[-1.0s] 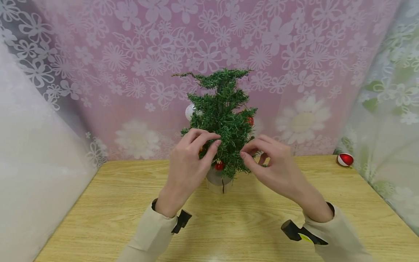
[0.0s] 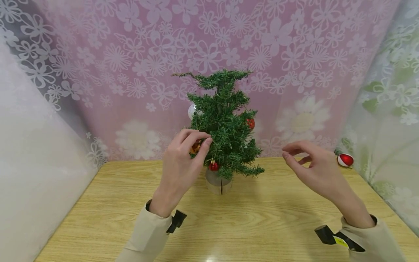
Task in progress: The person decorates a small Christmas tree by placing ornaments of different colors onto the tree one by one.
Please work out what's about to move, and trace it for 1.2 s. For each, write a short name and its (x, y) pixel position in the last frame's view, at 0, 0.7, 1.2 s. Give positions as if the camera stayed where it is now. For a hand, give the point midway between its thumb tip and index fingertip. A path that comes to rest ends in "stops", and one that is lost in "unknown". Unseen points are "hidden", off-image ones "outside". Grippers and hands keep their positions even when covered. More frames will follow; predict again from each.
left hand: (215, 139) (208, 139) (206, 137)
right hand: (287, 154) (301, 152) (305, 153)

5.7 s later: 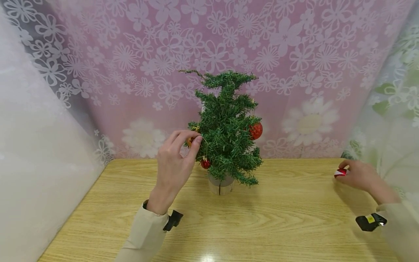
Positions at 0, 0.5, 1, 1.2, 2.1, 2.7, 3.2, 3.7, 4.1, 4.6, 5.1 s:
red and white striped ball ornament: hidden (330, 154) (323, 145) (322, 144) (302, 151) (287, 158) (276, 166) (264, 178) (256, 184) (257, 186) (259, 186)
left hand: (205, 138) (204, 137) (201, 136) (201, 136) (203, 138) (202, 138) (223, 162) (241, 178) (243, 182) stops

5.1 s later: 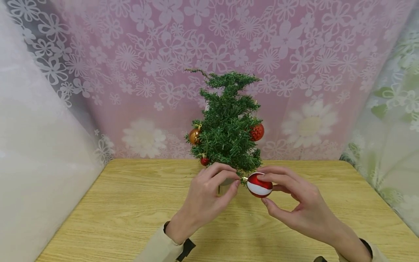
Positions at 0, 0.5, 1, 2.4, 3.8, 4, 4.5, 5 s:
red and white striped ball ornament: (260, 185) (267, 187) (268, 194) (240, 188) (236, 165) (237, 170) stops
left hand: (243, 181) (240, 182) (243, 185) (237, 175) (233, 144) (233, 146) stops
right hand: (265, 188) (266, 192) (259, 193) (250, 177) (243, 147) (243, 152) (251, 155) (251, 163)

